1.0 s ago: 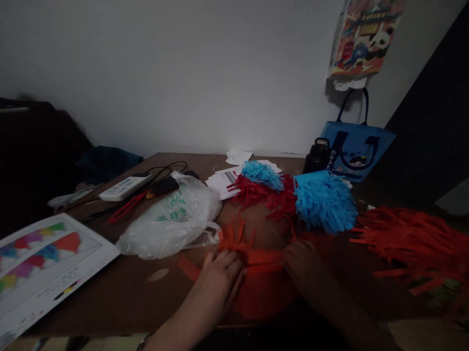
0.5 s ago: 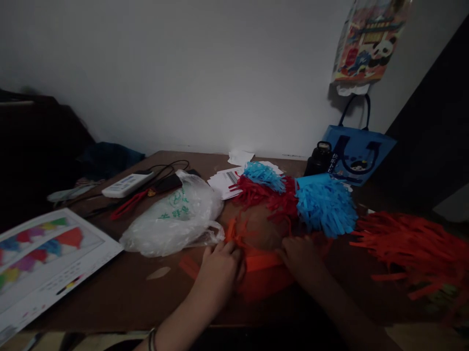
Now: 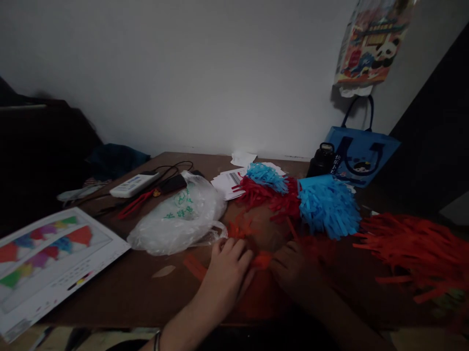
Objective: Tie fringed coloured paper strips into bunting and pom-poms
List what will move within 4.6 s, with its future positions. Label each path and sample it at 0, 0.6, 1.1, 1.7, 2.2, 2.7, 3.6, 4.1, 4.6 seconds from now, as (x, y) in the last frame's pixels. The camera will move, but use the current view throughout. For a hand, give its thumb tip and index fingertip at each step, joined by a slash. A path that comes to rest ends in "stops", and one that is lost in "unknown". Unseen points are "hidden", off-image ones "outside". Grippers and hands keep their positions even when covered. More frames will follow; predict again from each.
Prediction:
orange fringed paper sheet: (262, 267) (267, 270) (268, 272) (266, 272) (267, 272) (267, 274) (263, 261) (298, 264) (293, 275)
left hand: (251, 264)/(253, 259) (252, 274)/(254, 281) (247, 266)/(249, 266) (254, 269)/(255, 275) (252, 275)/(255, 283) (247, 272)/(253, 280) (271, 284)/(274, 294) (273, 298)/(270, 254) (264, 274)/(271, 278)
right hand: (273, 261)/(275, 273) (286, 266)/(285, 275) (293, 263)/(292, 266) (272, 265)/(272, 275) (282, 267)/(282, 280) (290, 270)/(287, 277) (280, 258)/(276, 267) (380, 227)/(377, 221) (342, 294)/(324, 274)

